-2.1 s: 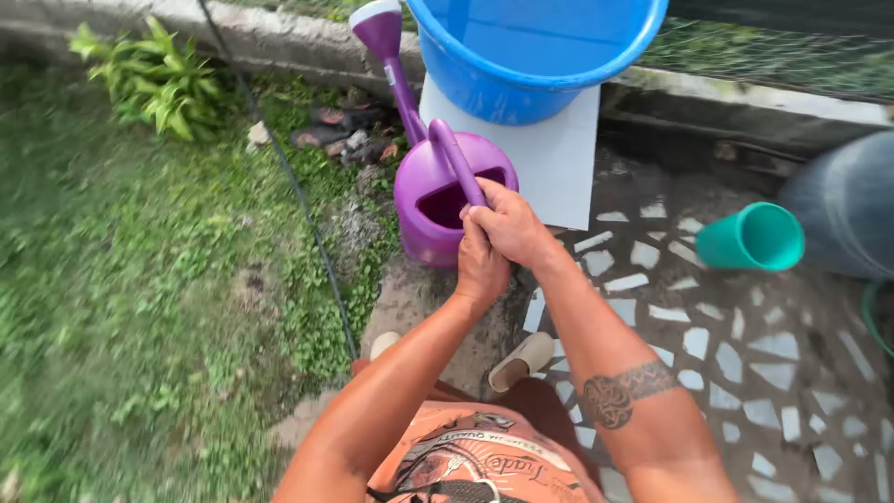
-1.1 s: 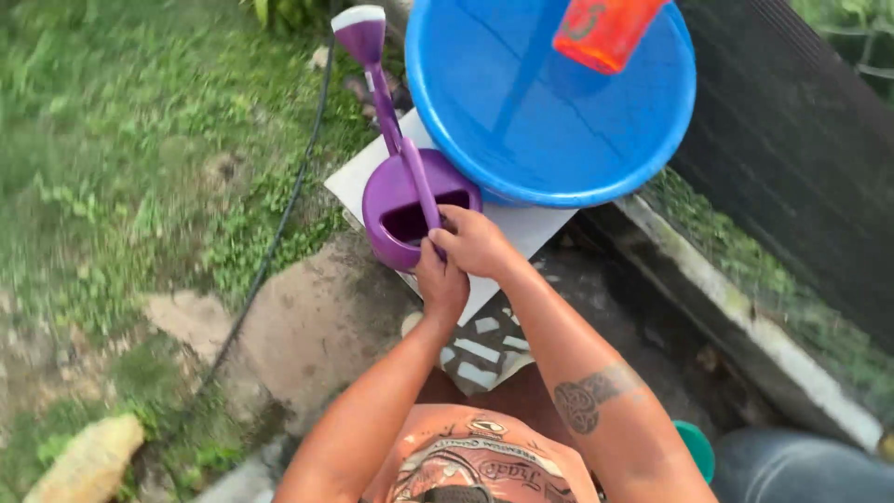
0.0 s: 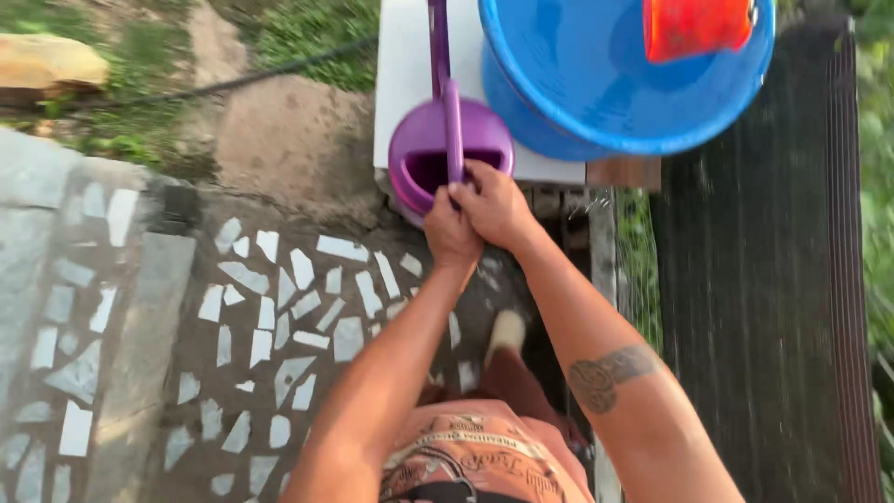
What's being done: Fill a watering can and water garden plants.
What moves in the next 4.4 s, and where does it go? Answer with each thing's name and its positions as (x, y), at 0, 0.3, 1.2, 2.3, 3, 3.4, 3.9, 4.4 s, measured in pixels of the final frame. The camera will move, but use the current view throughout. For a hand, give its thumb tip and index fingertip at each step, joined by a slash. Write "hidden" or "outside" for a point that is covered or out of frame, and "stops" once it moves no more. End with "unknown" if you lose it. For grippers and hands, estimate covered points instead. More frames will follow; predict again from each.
purple watering can: (448, 154) (459, 166) outside (486, 13) (387, 46) (413, 55) (428, 34) (425, 32)
orange plastic water dipper: (696, 24) (696, 24) (671, 27) (557, 72) (620, 42) (566, 67) (557, 16) (541, 13)
left hand: (476, 190)/(468, 202) (496, 189)/(485, 207) (642, 34)/(619, 72) (521, 47)/(504, 82) (414, 81)/(403, 100) (434, 87)/(424, 109) (452, 61)/(443, 82) (457, 69)/(440, 87)
right hand: (460, 194)/(464, 172) (531, 158)/(538, 130) (673, 67)/(691, 36) (600, 103)/(611, 100) (602, 109)/(607, 86) (575, 118)/(580, 116) (565, 58)/(561, 77) (537, 60)/(548, 75)

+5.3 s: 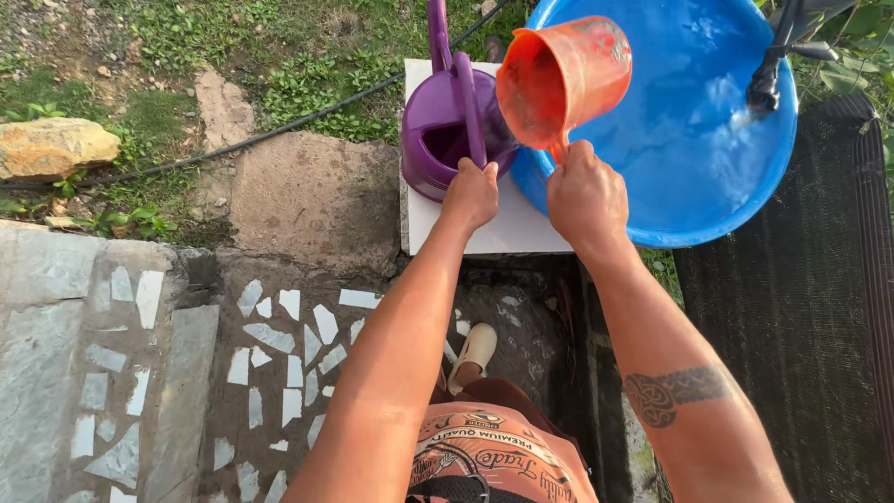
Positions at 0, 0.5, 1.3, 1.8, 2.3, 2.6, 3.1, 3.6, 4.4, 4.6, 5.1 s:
orange plastic water dipper: (562, 80) (550, 62) (629, 140) (592, 102) (592, 79) (592, 72) (596, 68) (594, 67) (661, 105) (615, 127) (607, 129)
right hand: (559, 167)/(572, 165) (553, 165)/(560, 163) (616, 184)/(617, 208) (599, 175)/(592, 184) (593, 169)/(592, 154) (592, 162)/(598, 137) (589, 163)/(597, 131) (588, 161)/(592, 137) (634, 187)/(653, 148) (610, 192)/(620, 159) (606, 193)/(600, 189)

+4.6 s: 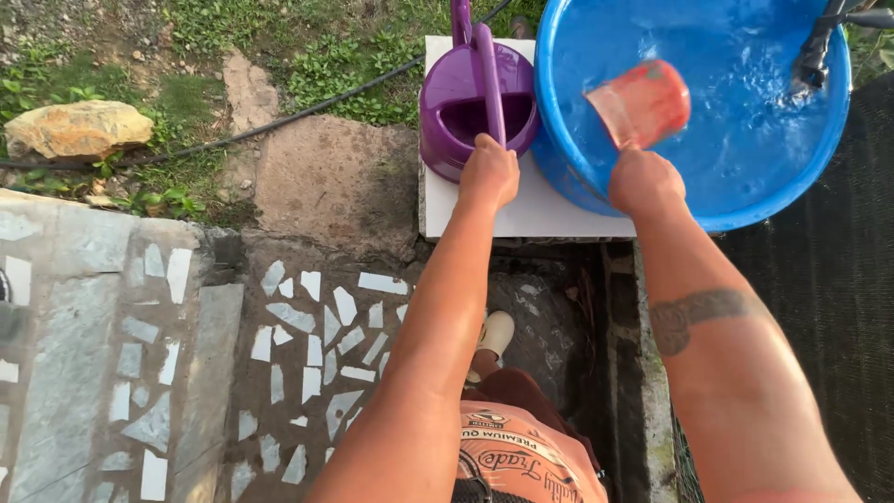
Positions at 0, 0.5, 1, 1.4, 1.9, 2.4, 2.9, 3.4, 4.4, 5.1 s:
orange plastic water dipper: (640, 105) (629, 104) (602, 86) (599, 45) (626, 20) (622, 18) (685, 24) (625, 99) (621, 28) (638, 12)
left hand: (513, 152)/(486, 155) (497, 153)/(480, 148) stops
right hand: (633, 174)/(645, 139) (626, 173)/(619, 168) (588, 179)/(587, 167) (595, 150)/(596, 133) (608, 132)/(614, 107) (603, 136)/(615, 95) (655, 145)/(660, 100) (634, 161)/(620, 168) (622, 133)/(622, 109) (621, 127)/(633, 103)

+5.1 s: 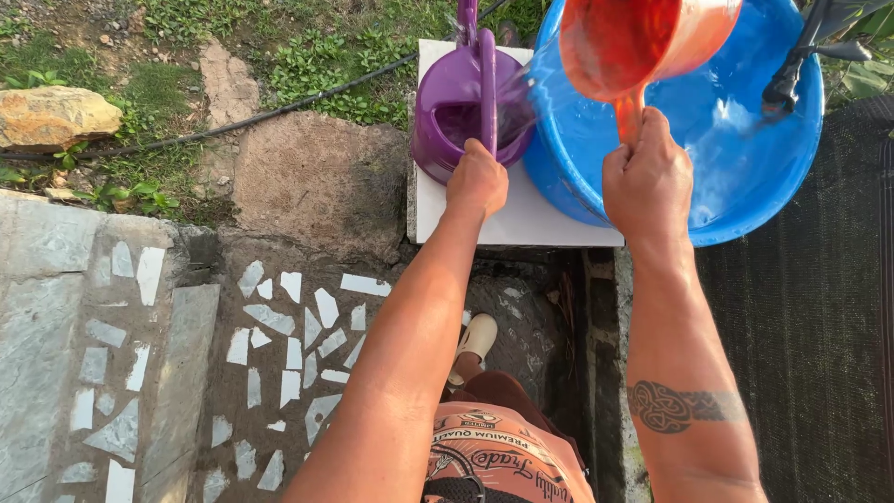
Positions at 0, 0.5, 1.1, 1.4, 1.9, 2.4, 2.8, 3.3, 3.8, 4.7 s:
orange plastic water dipper: (645, 39) (630, 35) (737, 102) (669, 145) (642, 104) (638, 63) (631, 60) (616, 63) (607, 63) (632, 105)
right hand: (625, 148)/(636, 126) (614, 146)/(624, 115) (680, 182)/(701, 156) (648, 196)/(650, 188) (646, 181)/(639, 174) (641, 171)/(636, 156) (635, 165)/(639, 150) (619, 164)/(625, 149) (614, 166)/(620, 152) (666, 139)/(645, 139)

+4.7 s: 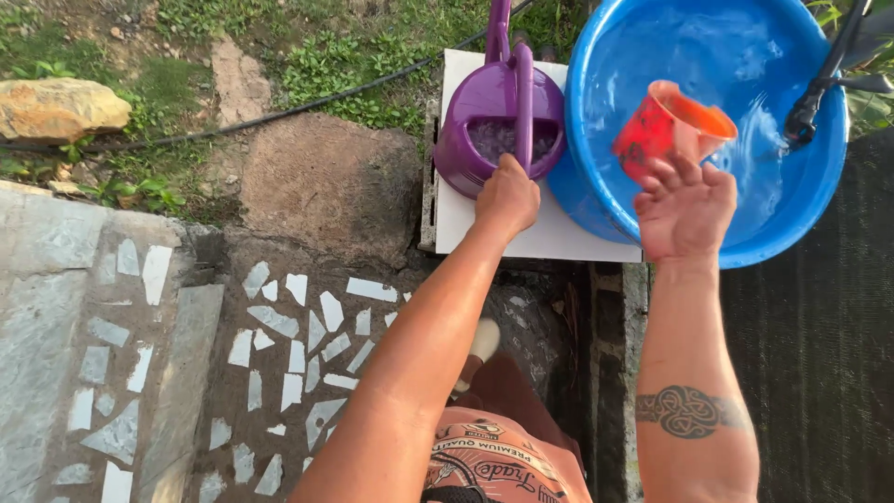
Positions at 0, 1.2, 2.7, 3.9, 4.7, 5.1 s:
purple watering can: (500, 126) (478, 107) outside outside outside outside
orange plastic water dipper: (672, 130) (739, 137) hidden hidden hidden hidden
left hand: (529, 185)/(510, 172) (503, 129)/(492, 135) outside outside outside outside
right hand: (706, 165)/(682, 163) (476, 114)/(469, 101) outside outside outside outside

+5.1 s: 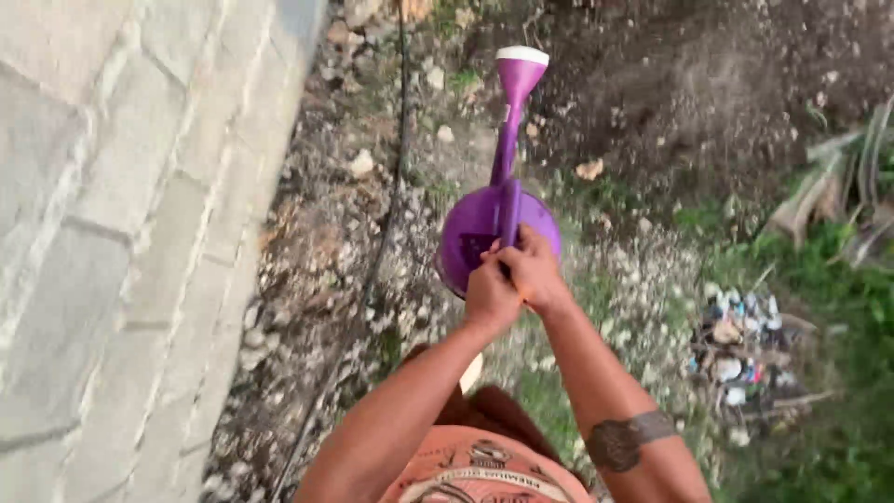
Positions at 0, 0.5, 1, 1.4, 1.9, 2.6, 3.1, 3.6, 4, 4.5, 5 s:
purple watering can: (500, 236) outside outside outside outside outside outside outside outside outside outside
left hand: (523, 263)/(511, 245) outside outside outside outside outside outside outside outside outside outside
right hand: (493, 252)/(493, 239) outside outside outside outside outside outside outside outside outside outside

